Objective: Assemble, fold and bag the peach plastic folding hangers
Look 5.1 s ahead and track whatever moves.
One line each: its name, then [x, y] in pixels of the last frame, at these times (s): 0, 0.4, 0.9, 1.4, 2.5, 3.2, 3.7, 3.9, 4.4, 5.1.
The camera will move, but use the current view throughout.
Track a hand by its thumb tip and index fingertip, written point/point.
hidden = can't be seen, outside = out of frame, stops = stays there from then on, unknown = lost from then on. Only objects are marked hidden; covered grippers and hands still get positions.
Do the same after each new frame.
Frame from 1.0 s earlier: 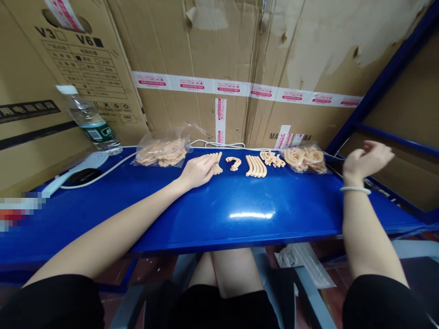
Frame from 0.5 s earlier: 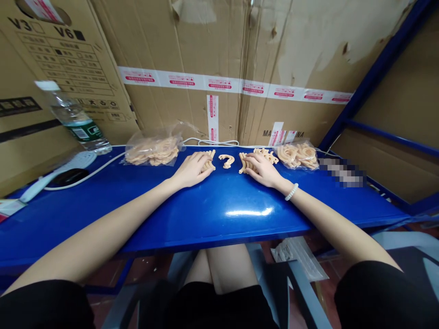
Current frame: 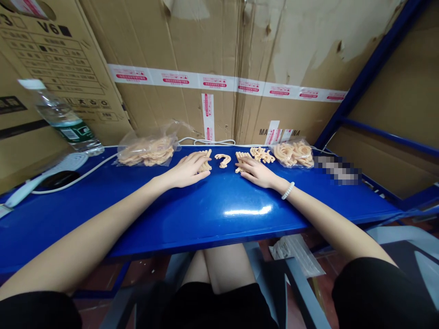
left hand: [210, 172]/[211, 160] [214, 182]/[210, 163] [222, 184]/[214, 164] [223, 173]/[214, 158] [203, 166]/[207, 148] [211, 172]/[204, 156] [198, 167]/[200, 156] [198, 167]/[201, 158] stops
right hand: [241, 173]/[235, 165] [241, 175]/[235, 165] [239, 178]/[235, 161] [231, 166]/[231, 146] [235, 163]/[233, 155] unknown

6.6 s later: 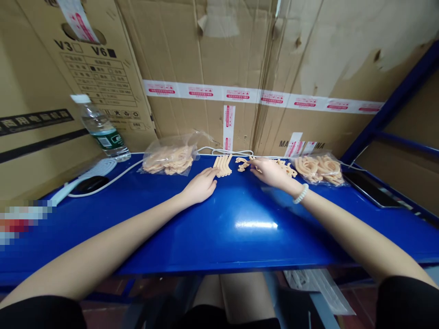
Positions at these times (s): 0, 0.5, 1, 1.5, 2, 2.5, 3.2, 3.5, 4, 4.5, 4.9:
peach plastic hanger hook: [242, 161] [242, 158] [244, 158] [242, 174] [246, 170] [253, 168] [245, 173] [245, 173] [245, 173] [247, 173] [247, 176]
peach plastic hanger arm: [216, 164] [215, 164] [211, 164] [234, 166] [229, 167] [215, 181] [215, 194] [216, 190] [215, 188] [217, 182] [222, 179]
left hand: [215, 180]/[221, 171] [212, 179]/[218, 176] [216, 176]/[218, 178] [228, 183]/[232, 184] [233, 187]/[228, 178] [237, 191]/[229, 189] [238, 198]/[230, 198] [239, 198]/[229, 199] [239, 197]/[228, 198] [240, 195]/[230, 188] [241, 196]/[232, 186]
right hand: [252, 169]/[247, 166] [243, 165]/[241, 167] [249, 161]/[248, 161] [248, 180]/[246, 177] [246, 182]/[248, 180] [245, 187]/[246, 186] [241, 192]/[243, 191] [240, 191]/[244, 192] [239, 191]/[243, 191] stops

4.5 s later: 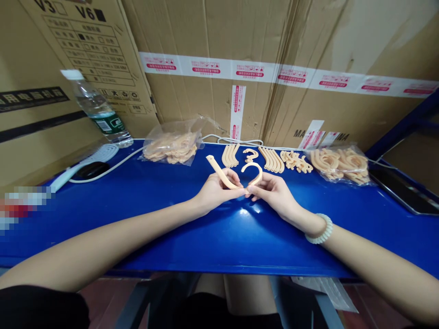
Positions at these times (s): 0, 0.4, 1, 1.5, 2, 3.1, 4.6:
peach plastic hanger hook: [258, 167] [257, 170] [251, 163] [249, 165] [244, 166] [239, 176] [246, 172]
peach plastic hanger arm: [222, 175] [228, 172] [226, 170] [225, 169] [225, 168] [228, 170] [233, 169]
peach plastic hanger arm: hidden [266, 159] [266, 157] [268, 159] [255, 164] [271, 173] [266, 170]
right hand: [245, 189]/[250, 189] [244, 190]/[250, 190] [270, 166]/[266, 162] [266, 168]/[263, 170] [271, 165]/[262, 166] [248, 196]/[249, 190] [247, 192]/[250, 191]

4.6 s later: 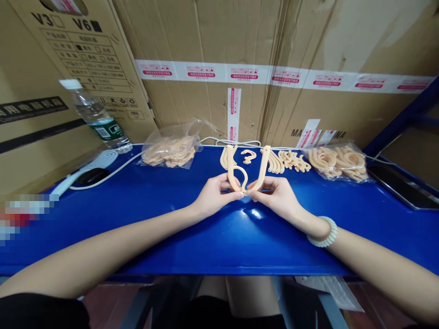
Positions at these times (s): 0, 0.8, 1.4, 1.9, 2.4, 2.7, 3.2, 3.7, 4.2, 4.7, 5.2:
peach plastic hanger hook: [244, 173] [256, 159] [257, 169] [258, 164] stops
peach plastic hanger arm: [230, 170] [230, 174] [235, 182] [238, 176] stops
peach plastic hanger arm: [263, 170] [270, 181] [273, 185] [276, 180] stops
left hand: [246, 195]/[240, 183] [226, 172]/[223, 170] [221, 178]/[223, 182] [222, 180]/[229, 177] [217, 174]/[222, 171] [218, 176]/[222, 176] [219, 176]/[221, 177] [219, 176]/[221, 175] [222, 176]/[221, 176] [222, 177]/[220, 177] [210, 169]/[218, 166]
right hand: [245, 192]/[248, 191] [285, 182]/[285, 181] [290, 185]/[288, 187] [292, 180]/[291, 181] [310, 176]/[308, 175] [294, 180]/[295, 180] [292, 178]/[295, 180] [298, 188]/[303, 187] [293, 185]/[300, 185] [293, 187]/[306, 191] [305, 187]/[306, 191]

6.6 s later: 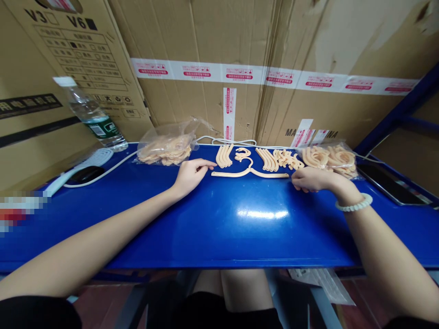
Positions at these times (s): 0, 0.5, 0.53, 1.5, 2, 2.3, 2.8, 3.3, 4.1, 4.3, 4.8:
peach plastic hanger hook: hidden hidden hidden hidden hidden [243, 151] [243, 151] [242, 149] [260, 150] [260, 154] [271, 160]
peach plastic hanger arm: hidden hidden hidden hidden hidden [219, 156] [219, 156] [215, 155] [235, 169] [235, 163] [227, 160]
left hand: [206, 166]/[216, 166] [207, 167]/[217, 166] [207, 167]/[216, 167] [201, 167]/[216, 160] [206, 170]/[221, 160] [205, 171]/[223, 161] [206, 171]/[223, 163] [213, 169]/[220, 167] [232, 174]/[236, 176] [231, 176]/[233, 177] [236, 185]/[233, 174]
right hand: [297, 184]/[299, 190] [294, 188]/[300, 194] [294, 188]/[300, 194] [295, 187]/[302, 195] [297, 186]/[296, 190] [285, 181]/[288, 188] [247, 158]/[246, 156] [241, 150]/[240, 152] [257, 169]/[258, 167] [255, 173]/[265, 170] [248, 182]/[251, 178]

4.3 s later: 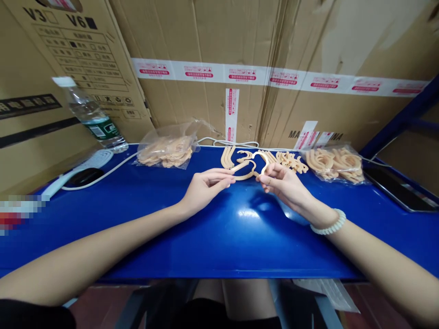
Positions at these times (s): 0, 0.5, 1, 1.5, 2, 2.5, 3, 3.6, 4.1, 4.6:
peach plastic hanger hook: [264, 157] [275, 165] [267, 169] [255, 170] [253, 172] [255, 174] [256, 174] [243, 172] [242, 172] [239, 172]
peach plastic hanger arm: [238, 167] [230, 164] [214, 184] [215, 188] [216, 194] [216, 192] [218, 179] stops
left hand: [233, 180]/[235, 182] [238, 190]/[236, 178] [241, 196]/[232, 197] [241, 198]/[233, 200] [241, 199]/[235, 204] [242, 201]/[234, 206] [244, 198]/[236, 186] [243, 196]/[235, 187] stops
right hand: [258, 178]/[269, 174] [251, 187]/[254, 182] [247, 190]/[248, 187] [245, 192]/[245, 192] [242, 194]/[246, 193] [240, 196]/[247, 195] [238, 195]/[248, 195] [262, 168]/[259, 168] [267, 169]/[262, 170] [286, 147]/[282, 149]

